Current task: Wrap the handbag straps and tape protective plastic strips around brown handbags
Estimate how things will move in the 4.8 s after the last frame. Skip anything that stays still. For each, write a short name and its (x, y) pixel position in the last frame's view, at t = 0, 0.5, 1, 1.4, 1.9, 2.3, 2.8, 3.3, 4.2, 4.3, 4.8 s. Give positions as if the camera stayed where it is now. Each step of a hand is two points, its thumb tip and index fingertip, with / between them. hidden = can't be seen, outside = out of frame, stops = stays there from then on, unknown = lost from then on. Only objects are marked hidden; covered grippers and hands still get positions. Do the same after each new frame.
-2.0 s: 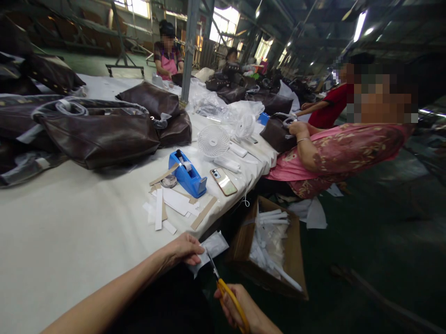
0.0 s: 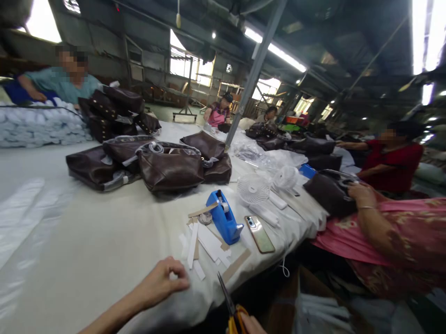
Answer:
small folded plastic piece: hidden (102, 241) (122, 242) (134, 238) (129, 242) (127, 242) (120, 243) stops
translucent plastic piece: hidden hidden hidden (166, 199) (159, 233) (146, 247) (148, 263) (145, 258) (145, 253) (147, 253) (146, 249)
left hand: (188, 279)/(184, 285) (107, 228)/(110, 236) (122, 228)/(124, 239) (132, 229)/(134, 241) (129, 235)/(127, 234) (124, 233)/(125, 231) (117, 231)/(119, 216) (131, 245)/(135, 246) (145, 253)/(158, 250) (142, 254)/(156, 251) (144, 246)/(155, 252)

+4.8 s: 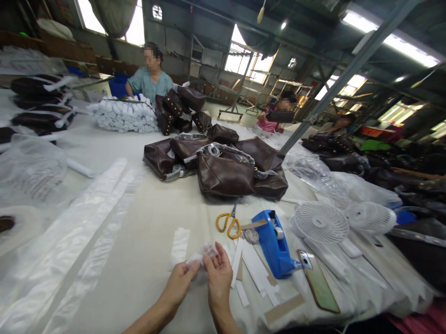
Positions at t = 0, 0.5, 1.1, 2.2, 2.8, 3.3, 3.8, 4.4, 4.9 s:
yellow-handled scissors: (229, 222) (229, 222) (229, 222) (229, 222) (229, 222) (228, 219) outside outside hidden
translucent plastic piece: (200, 260) (203, 268) (200, 263) (198, 272) (198, 262) (176, 241) (240, 274) outside outside
left hand: (202, 260)/(206, 265) (201, 262)/(200, 275) (193, 257)/(193, 269) (175, 243)/(185, 262) (198, 253)/(194, 263) (177, 237)/(174, 240) (235, 259)/(228, 261) outside outside
right hand: (207, 254)/(216, 243) (210, 251)/(207, 258) (209, 254)/(208, 249) (211, 261)/(212, 264) (220, 238)/(218, 243) (224, 215)/(226, 219) outside/(267, 318) outside unknown

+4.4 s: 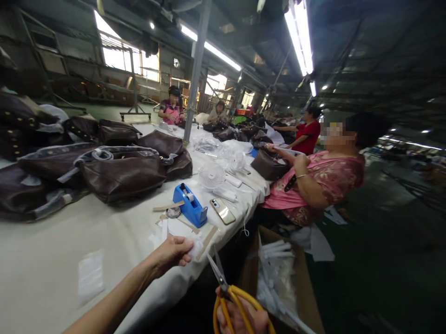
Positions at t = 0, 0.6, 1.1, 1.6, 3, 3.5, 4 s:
yellow-handled scissors: (229, 295) hidden hidden (207, 278) hidden hidden (193, 248)
translucent plastic piece: (194, 247) (198, 253) (191, 250) (181, 274) (62, 242) stops
small clear plastic scrap: hidden hidden hidden hidden (147, 235) (147, 242) (92, 251)
left hand: (197, 241)/(191, 250) (200, 247)/(194, 256) (198, 260)/(193, 265) (192, 285)/(190, 289) (149, 232)/(148, 235) (147, 225)/(146, 230) (98, 247)/(93, 250)

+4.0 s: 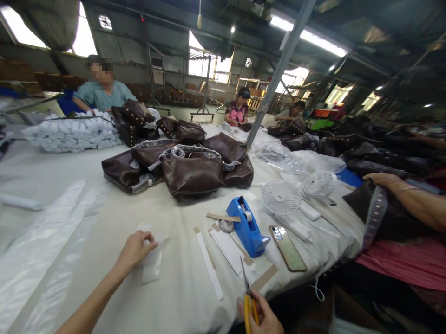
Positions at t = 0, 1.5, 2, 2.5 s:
right hand: (241, 297)/(247, 286) (186, 244)/(182, 235) (211, 169)/(217, 164) (130, 213)/(133, 216)

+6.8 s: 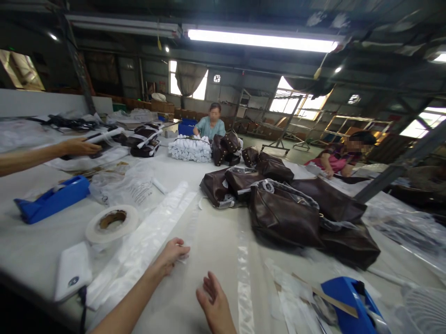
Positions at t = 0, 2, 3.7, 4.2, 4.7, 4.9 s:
long clear plastic strip: (183, 264) (202, 291) (218, 225) stops
left hand: (189, 247)/(184, 244) (204, 279)/(210, 263) unknown
right hand: (200, 287)/(207, 273) outside/(202, 331) unknown

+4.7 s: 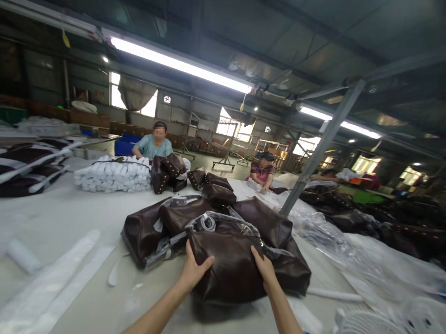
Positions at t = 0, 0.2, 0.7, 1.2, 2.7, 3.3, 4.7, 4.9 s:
brown leather handbag: (226, 265) (222, 271) outside outside outside outside outside outside
left hand: (209, 255)/(190, 236) (199, 259)/(178, 235) outside/(75, 298) outside outside outside outside outside
right hand: (253, 245)/(252, 252) (253, 249)/(251, 250) outside/(225, 330) outside outside outside outside outside

